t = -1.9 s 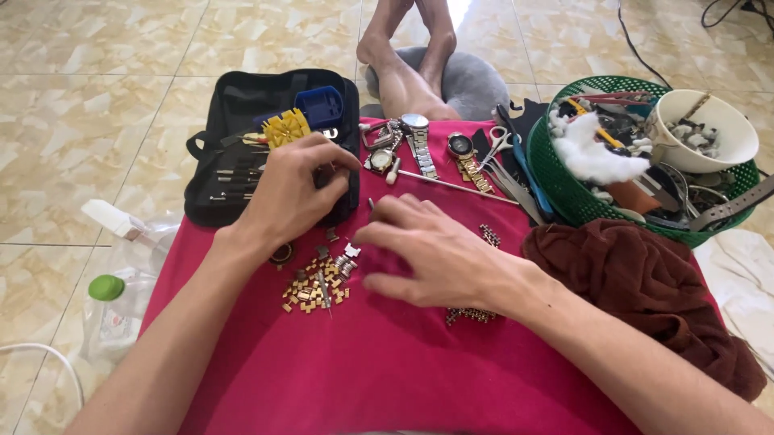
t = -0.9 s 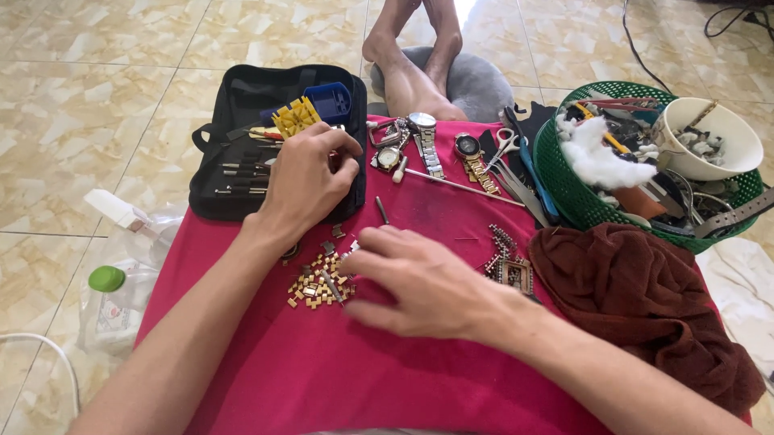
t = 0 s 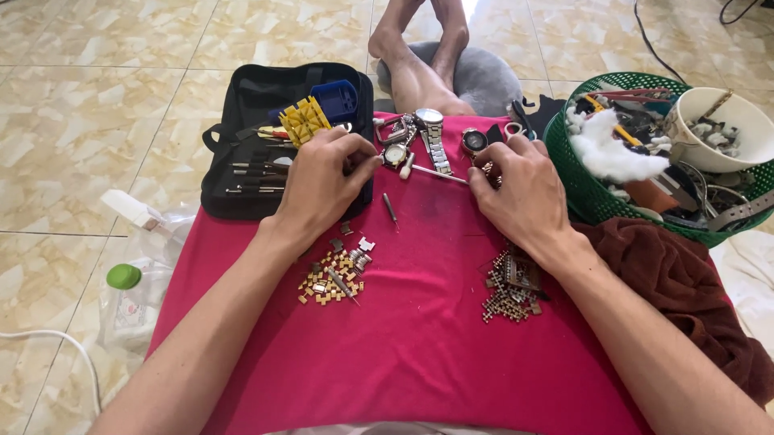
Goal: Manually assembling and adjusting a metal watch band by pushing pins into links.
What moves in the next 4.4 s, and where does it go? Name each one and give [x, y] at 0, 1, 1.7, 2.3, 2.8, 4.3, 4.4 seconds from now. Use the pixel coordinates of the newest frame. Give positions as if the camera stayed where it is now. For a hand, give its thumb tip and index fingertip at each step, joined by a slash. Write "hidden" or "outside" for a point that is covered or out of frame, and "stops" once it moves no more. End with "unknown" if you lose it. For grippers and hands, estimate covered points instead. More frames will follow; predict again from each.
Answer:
small watchmaker's hammer: [460, 180] [453, 220] [446, 218] stops
small gold-rimmed watch with metal band: [394, 153] [401, 170] [414, 178] [414, 178] [409, 174] [395, 163] [397, 162]
left hand: [377, 159]/[376, 155] [410, 183]/[394, 163] [394, 183]/[402, 170] [387, 172]/[396, 158] [427, 201]/[407, 169] [405, 174]/[401, 156] [408, 170]/[402, 157]
right hand: [471, 169]/[477, 164] [445, 212]/[453, 212] [441, 202]/[435, 179] [442, 202]/[435, 174] [440, 202]/[434, 177] [474, 166]/[467, 159] [462, 179]/[457, 169]

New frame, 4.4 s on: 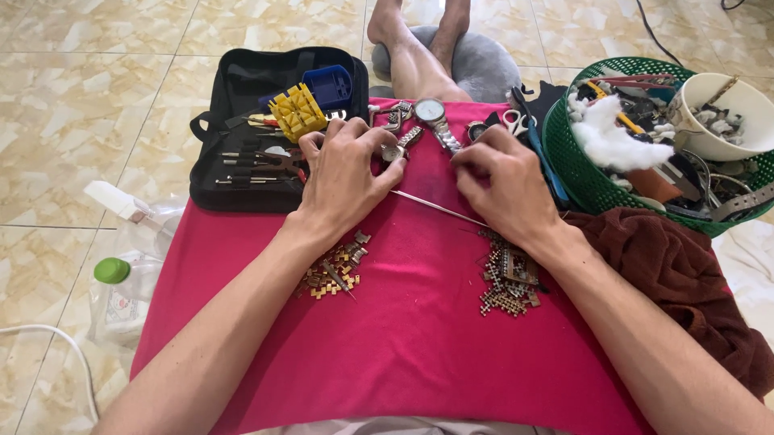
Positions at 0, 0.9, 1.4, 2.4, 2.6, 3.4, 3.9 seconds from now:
left hand: [404, 160]/[397, 147] [404, 162]/[407, 147] [401, 179]/[405, 153] [366, 145]/[376, 138] [366, 147]/[376, 139] [366, 151]/[376, 145] [366, 152]/[376, 146]
right hand: [459, 169]/[454, 160] [449, 178]/[447, 157] [459, 169]/[459, 162] [366, 281]/[343, 253] [349, 270]/[330, 248] [345, 276]/[335, 259] [351, 261]/[353, 253]

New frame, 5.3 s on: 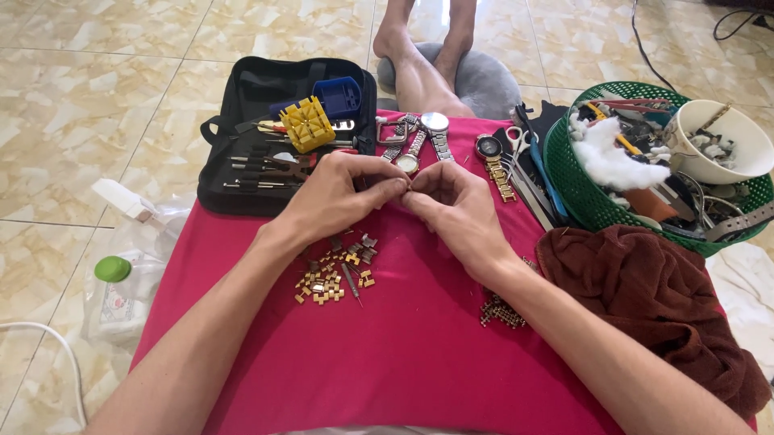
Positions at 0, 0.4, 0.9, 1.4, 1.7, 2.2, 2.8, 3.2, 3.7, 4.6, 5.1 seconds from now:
small gold watch link: hidden hidden [339, 280] [417, 172] [414, 174] [413, 176] [410, 183] hidden hidden hidden hidden
H-shaped gold watch link: [365, 279] [365, 279] [365, 279] [365, 279] [365, 279] [365, 279] [365, 279] [365, 279] [367, 288] [379, 295] [379, 295]
left hand: [402, 181]/[413, 181] [396, 182]/[401, 172] [394, 177]/[400, 170] [396, 179]/[406, 174] [399, 181]/[407, 175] [402, 183]/[408, 178] [403, 186]/[409, 181] [403, 188]/[404, 183] [402, 195]/[399, 192] stops
right hand: [404, 200]/[411, 189] [347, 279]/[340, 270] [343, 288]/[340, 276] [424, 177]/[419, 160] [418, 178]/[419, 163] [413, 185]/[415, 172] [410, 196]/[409, 179] [394, 219]/[386, 199] [366, 287]/[365, 271] [367, 282]/[358, 275] [366, 283]/[361, 277]

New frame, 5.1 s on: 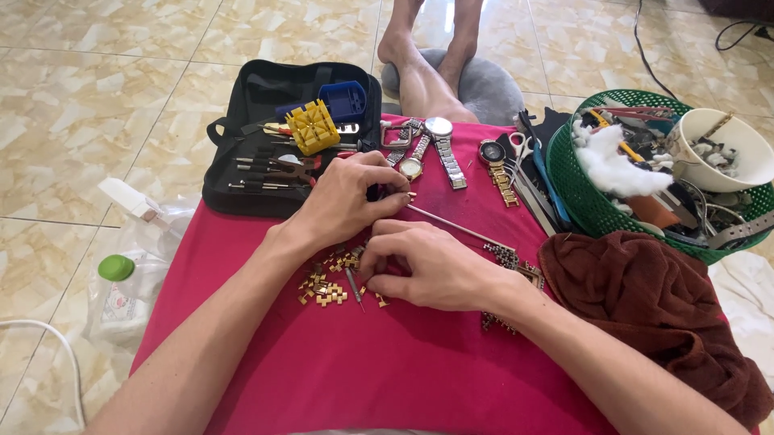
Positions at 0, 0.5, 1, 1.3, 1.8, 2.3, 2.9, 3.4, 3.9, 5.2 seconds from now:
short gold watch band segment: [411, 196] [412, 195] [406, 189] [405, 180] [403, 180] [405, 183] [422, 191] [430, 193] [429, 194] [426, 185]
left hand: [407, 197]/[405, 196] [410, 197]/[408, 194] [404, 193]/[404, 186] [399, 185]/[403, 179] [400, 183]/[400, 180] [401, 188]/[400, 182] [418, 193]/[416, 190] [426, 197]/[426, 191] [425, 194]/[429, 191] [422, 187]/[420, 183]
right hand: [369, 285]/[364, 280] [431, 179]/[425, 172] [414, 201]/[408, 190] [378, 260]/[368, 247] [276, 318]/[283, 309] [341, 261]/[325, 255] [430, 189]/[428, 179] [435, 184]/[434, 177] [433, 189]/[432, 183] [450, 284]/[448, 264]

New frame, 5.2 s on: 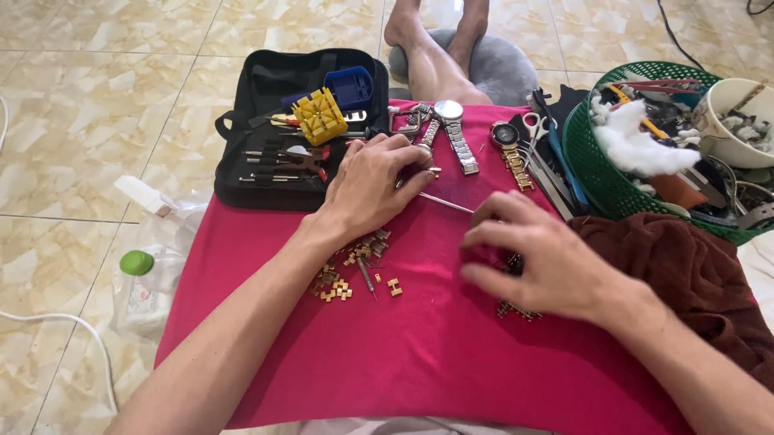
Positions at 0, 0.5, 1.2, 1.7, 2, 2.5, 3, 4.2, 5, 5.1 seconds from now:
small watchmaker's hammer: [458, 207] [458, 207] [442, 203] [499, 163] [475, 154] [469, 164] [471, 166] [485, 176] stops
dark square watch with beaded metal band: [516, 288] [532, 291] [537, 295] stops
left hand: [432, 173]/[430, 169] [432, 174]/[427, 170] [421, 162]/[425, 157] [427, 168]/[427, 160] [429, 181]/[428, 174] [429, 182]/[425, 175] [431, 181]/[427, 175] [427, 173]/[417, 171] stops
right hand: [463, 272]/[460, 251] [489, 286]/[520, 285] [446, 207]/[448, 199] [507, 167]/[501, 159] [484, 159]/[474, 152] [472, 169]/[470, 162] [476, 169]/[472, 164] [486, 176]/[485, 175] [480, 177]/[479, 178] [479, 177]/[480, 179]

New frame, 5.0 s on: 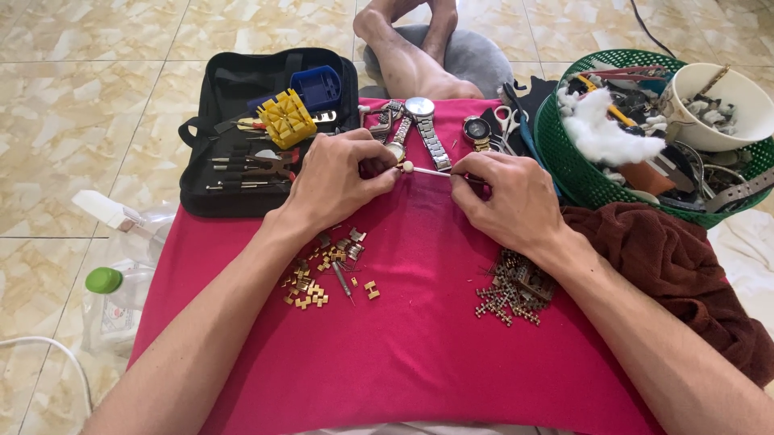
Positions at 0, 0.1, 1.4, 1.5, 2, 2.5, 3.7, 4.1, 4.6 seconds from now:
right hand: [454, 173]/[452, 174] [453, 173]/[453, 175] [449, 171]/[444, 165] [451, 169]/[444, 165] [456, 166]/[452, 158] [452, 169]/[448, 165] [454, 165]/[452, 163] [453, 168]/[451, 167] [455, 163]/[451, 160]

